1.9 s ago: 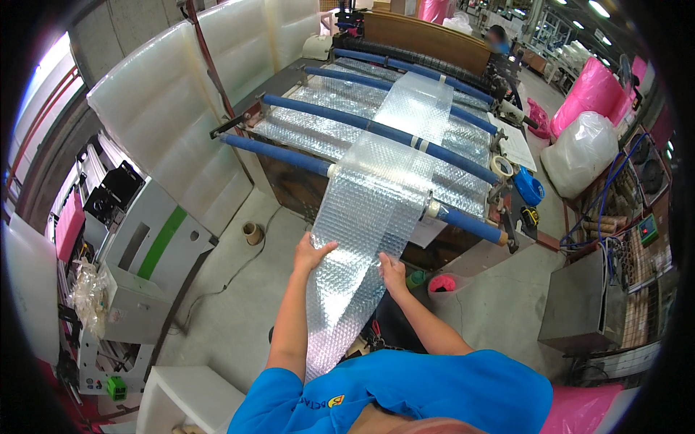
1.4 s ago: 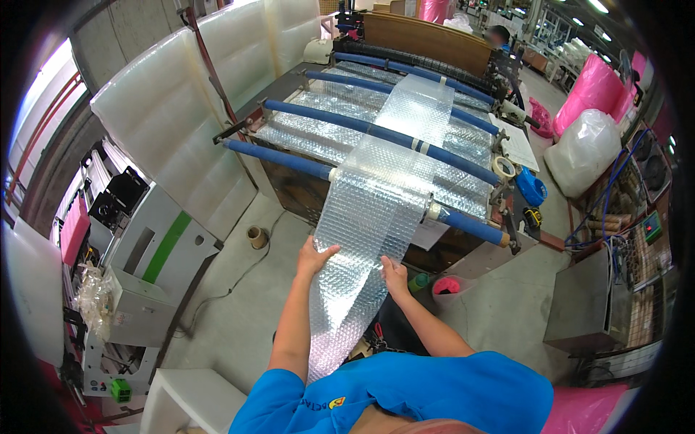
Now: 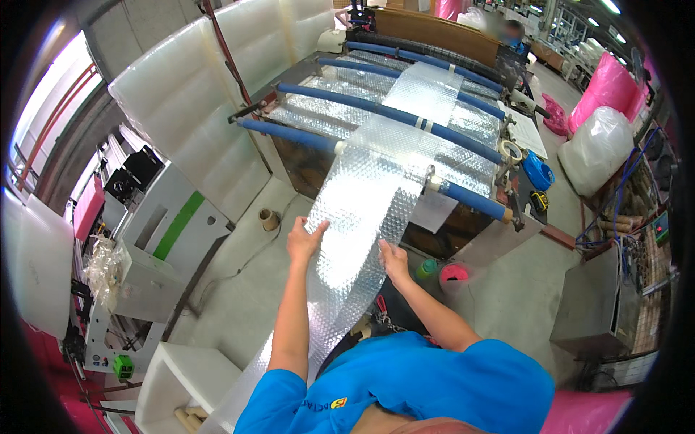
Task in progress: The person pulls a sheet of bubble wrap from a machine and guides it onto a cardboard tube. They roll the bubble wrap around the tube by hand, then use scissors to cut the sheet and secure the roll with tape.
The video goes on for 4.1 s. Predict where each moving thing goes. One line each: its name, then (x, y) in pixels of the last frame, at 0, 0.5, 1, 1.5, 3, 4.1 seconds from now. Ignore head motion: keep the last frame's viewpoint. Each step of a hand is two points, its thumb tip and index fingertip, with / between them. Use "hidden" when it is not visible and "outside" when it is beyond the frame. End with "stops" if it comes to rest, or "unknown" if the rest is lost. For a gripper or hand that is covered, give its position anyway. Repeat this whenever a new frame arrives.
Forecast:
left hand: (327, 224)/(306, 223) (310, 217)/(304, 224) (318, 221)/(313, 228) (320, 222)/(315, 230) (305, 209)/(301, 212) (337, 225)/(318, 223)

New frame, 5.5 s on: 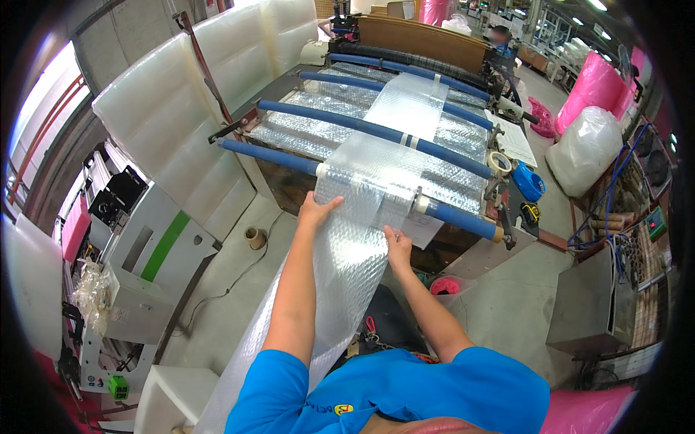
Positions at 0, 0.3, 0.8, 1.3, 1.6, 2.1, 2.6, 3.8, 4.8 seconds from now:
left hand: (340, 203)/(317, 197) (326, 244)/(307, 237) (320, 245)/(304, 240) (325, 245)/(308, 241) (325, 245)/(307, 241) (325, 244)/(307, 241) (331, 211)/(315, 210) (315, 241)/(302, 240) (313, 241)/(303, 245)
right hand: (386, 229)/(386, 234) (375, 253)/(376, 262) (374, 258)/(375, 269) (376, 255)/(377, 266) (376, 255)/(376, 265) (376, 257)/(377, 268) (390, 224)/(390, 239) (372, 261)/(373, 274) (372, 263)/(370, 273)

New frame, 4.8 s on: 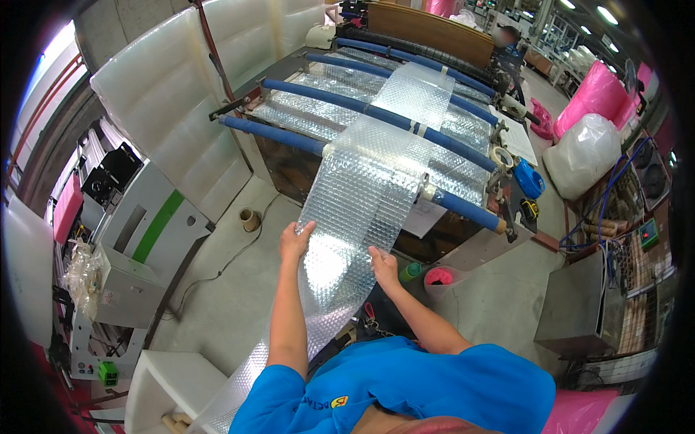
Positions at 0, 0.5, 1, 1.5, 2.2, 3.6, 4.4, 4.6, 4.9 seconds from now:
left hand: (313, 224)/(301, 227) (315, 229)/(303, 232) (339, 175)/(323, 178) (315, 245)/(295, 239) (322, 239)/(305, 235) (323, 239)/(307, 233) (329, 225)/(313, 221) (315, 234)/(298, 231) (306, 231)/(293, 228)
right hand: (372, 249)/(369, 259) (370, 252)/(369, 263) (395, 203)/(391, 217) (364, 255)/(366, 268) (369, 251)/(369, 259) (368, 252)/(367, 261) (375, 234)/(375, 240) (362, 255)/(363, 267) (363, 259)/(361, 270)

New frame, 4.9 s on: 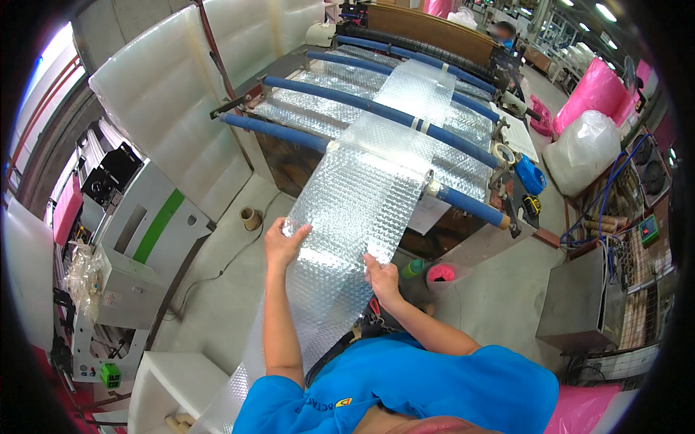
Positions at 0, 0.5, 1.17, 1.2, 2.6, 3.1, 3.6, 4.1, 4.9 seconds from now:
long clear bubble wrap sheet: (344, 219) (352, 216) (353, 216) (354, 216) (351, 216) (351, 216) (354, 215) stops
left hand: (309, 229)/(295, 226) (322, 231)/(308, 232) (323, 231)/(310, 231) (323, 231)/(310, 231) (311, 241)/(294, 239) (307, 238)/(293, 238) (312, 237)/(300, 238) (316, 238)/(305, 238) (332, 197)/(321, 197)
right hand: (366, 256)/(365, 267) (370, 251)/(370, 260) (370, 251)/(370, 262) (370, 252)/(370, 262) (361, 264)/(359, 277) (364, 266)/(364, 281) (365, 261)/(363, 269) (365, 260)/(365, 269) (385, 221)/(384, 235)

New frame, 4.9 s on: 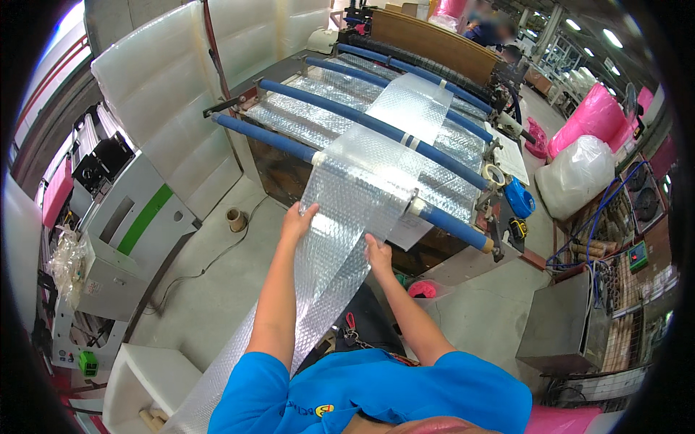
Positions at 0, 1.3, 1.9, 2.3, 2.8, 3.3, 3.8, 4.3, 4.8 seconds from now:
long clear bubble wrap sheet: (340, 222) (336, 224) (340, 226) (340, 226) (341, 224) (342, 224) (324, 233) (336, 230) (339, 226)
left hand: (317, 207)/(307, 205) (310, 235)/(293, 220) (309, 235)/(296, 229) (311, 237)/(299, 232) (320, 223)/(305, 214) (328, 209)/(309, 201) (282, 226)/(272, 229) (291, 233)/(284, 237) (293, 231)/(286, 238)
right hand: (369, 235)/(367, 249) (356, 256)/(352, 269) (350, 265)/(348, 272) (350, 266)/(349, 270) (359, 253)/(357, 259) (372, 231)/(366, 242) (348, 266)/(344, 281) (352, 269)/(349, 283) (350, 264)/(347, 271)

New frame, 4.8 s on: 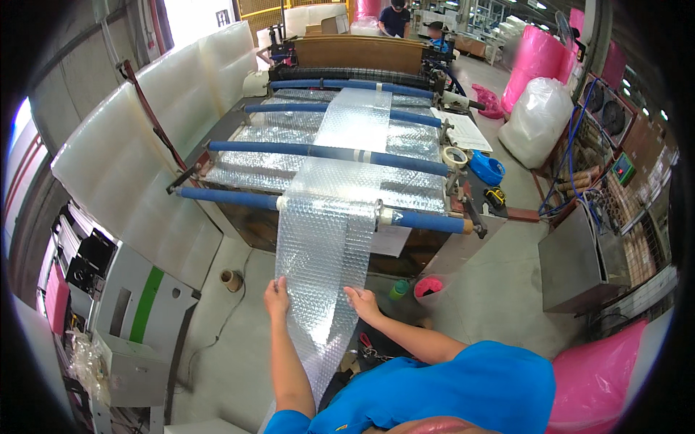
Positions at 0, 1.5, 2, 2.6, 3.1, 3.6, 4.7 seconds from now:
long clear bubble wrap sheet: (324, 258) (322, 245) (313, 268) (322, 260) stops
left hand: (283, 278)/(279, 286) (302, 247)/(288, 246) (270, 283)/(262, 281) (291, 281)/(287, 281) (293, 283)/(287, 281) (294, 283)/(287, 281) (299, 278)/(282, 281)
right hand: (346, 290)/(346, 296) (346, 264)/(348, 273) (336, 299)/(340, 315) (347, 293)/(351, 304) (346, 294)/(351, 306) (347, 294)/(352, 307) (346, 289)/(352, 300)

